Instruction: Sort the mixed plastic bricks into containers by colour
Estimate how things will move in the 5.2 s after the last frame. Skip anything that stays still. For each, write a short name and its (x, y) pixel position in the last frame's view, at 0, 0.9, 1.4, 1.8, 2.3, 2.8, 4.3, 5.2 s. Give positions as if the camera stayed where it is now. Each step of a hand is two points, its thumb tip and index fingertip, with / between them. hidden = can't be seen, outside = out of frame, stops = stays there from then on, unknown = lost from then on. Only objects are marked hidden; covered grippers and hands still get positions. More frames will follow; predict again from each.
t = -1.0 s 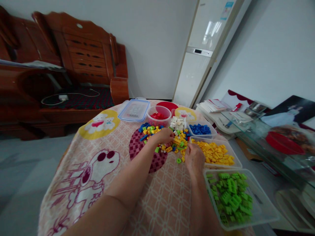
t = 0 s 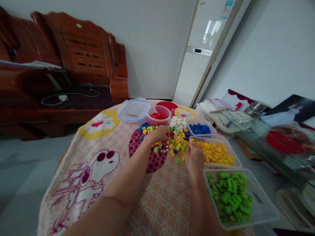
left hand: (167, 141)/(169, 142) (173, 130)/(172, 133) (172, 124)/(172, 125) (173, 129)/(172, 124) (172, 129)/(174, 124) (165, 144)/(168, 146) (171, 125)/(172, 121) (154, 143)/(155, 142)

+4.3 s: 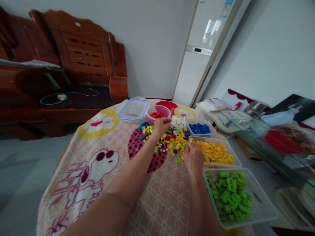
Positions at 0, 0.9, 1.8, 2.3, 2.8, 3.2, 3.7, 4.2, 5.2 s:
white brick: hidden (153, 142) (174, 123) hidden hidden hidden hidden hidden hidden
left hand: (170, 124)/(171, 121) (154, 142)/(155, 142) (175, 127)/(174, 124) (176, 139)/(174, 142) (160, 137)/(161, 139) (160, 141)/(162, 141) (159, 145)/(160, 145) (158, 146)/(161, 141) (172, 122)/(170, 123)

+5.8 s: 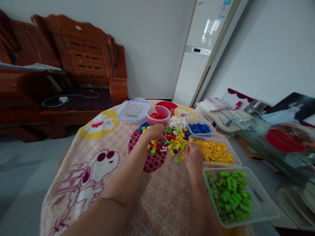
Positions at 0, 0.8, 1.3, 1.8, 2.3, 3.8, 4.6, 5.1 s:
white brick: hidden (163, 143) (171, 122) hidden hidden hidden hidden hidden
white brick: (164, 150) (164, 150) (164, 150) (164, 150) (164, 150) (164, 150) (166, 144) (172, 126)
left hand: (164, 141)/(164, 141) (163, 144)/(163, 145) (173, 124)/(171, 123) (170, 135)/(168, 137) (167, 150)/(167, 147) (166, 144)/(166, 143) (164, 145)/(165, 147) (174, 126)/(172, 127)

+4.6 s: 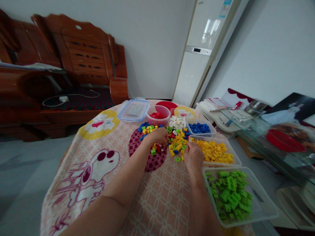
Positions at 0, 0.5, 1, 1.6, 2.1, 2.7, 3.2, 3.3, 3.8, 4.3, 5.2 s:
white brick: (166, 144) (172, 125) hidden hidden hidden hidden hidden hidden hidden hidden hidden
white brick: hidden hidden hidden hidden (166, 143) (172, 121) hidden hidden hidden hidden hidden
white brick: hidden hidden hidden hidden hidden hidden hidden hidden (164, 149) (171, 121) hidden
left hand: (164, 144)/(165, 146) (174, 126)/(172, 127) (172, 125)/(172, 123) (165, 146)/(164, 146) (167, 143)/(167, 144) (173, 123)/(172, 121) (165, 145)/(163, 144) (165, 151)/(163, 148) (164, 149)/(166, 148) (173, 124)/(170, 124) (173, 138)/(173, 137)

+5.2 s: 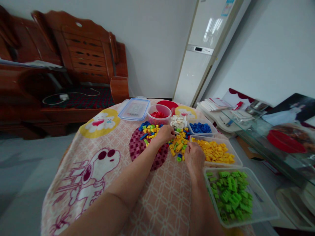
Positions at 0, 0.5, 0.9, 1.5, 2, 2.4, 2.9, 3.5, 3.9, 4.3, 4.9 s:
red brick: hidden (175, 133) (159, 115) hidden hidden hidden hidden hidden hidden hidden hidden
red brick: hidden hidden hidden hidden hidden hidden (173, 132) (162, 115) hidden hidden hidden
left hand: (174, 137)/(174, 136) (173, 139)/(175, 137) (158, 117)/(159, 113) (168, 134)/(170, 134) (169, 137)/(170, 136) (169, 141)/(171, 138) (171, 133)/(173, 133) (163, 118)/(163, 114) (168, 130)/(169, 130) (168, 138)/(170, 138) (163, 124)/(165, 124)

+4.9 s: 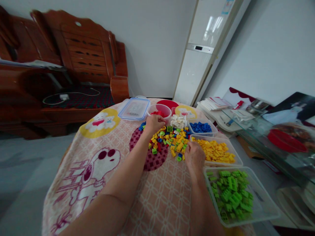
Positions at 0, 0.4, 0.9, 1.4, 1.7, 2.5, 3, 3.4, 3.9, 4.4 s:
red brick: (164, 121) (156, 114) hidden hidden hidden hidden hidden hidden hidden hidden
red brick: hidden hidden hidden hidden (166, 143) (158, 115) hidden hidden hidden hidden
left hand: (163, 124)/(165, 123) (154, 117)/(155, 114) (163, 141)/(163, 143) (166, 145)/(167, 143) (166, 140)/(167, 141) (158, 118)/(159, 118) (153, 133)/(154, 135) (149, 140)/(151, 141) (153, 124)/(155, 122) (155, 122)/(157, 118)

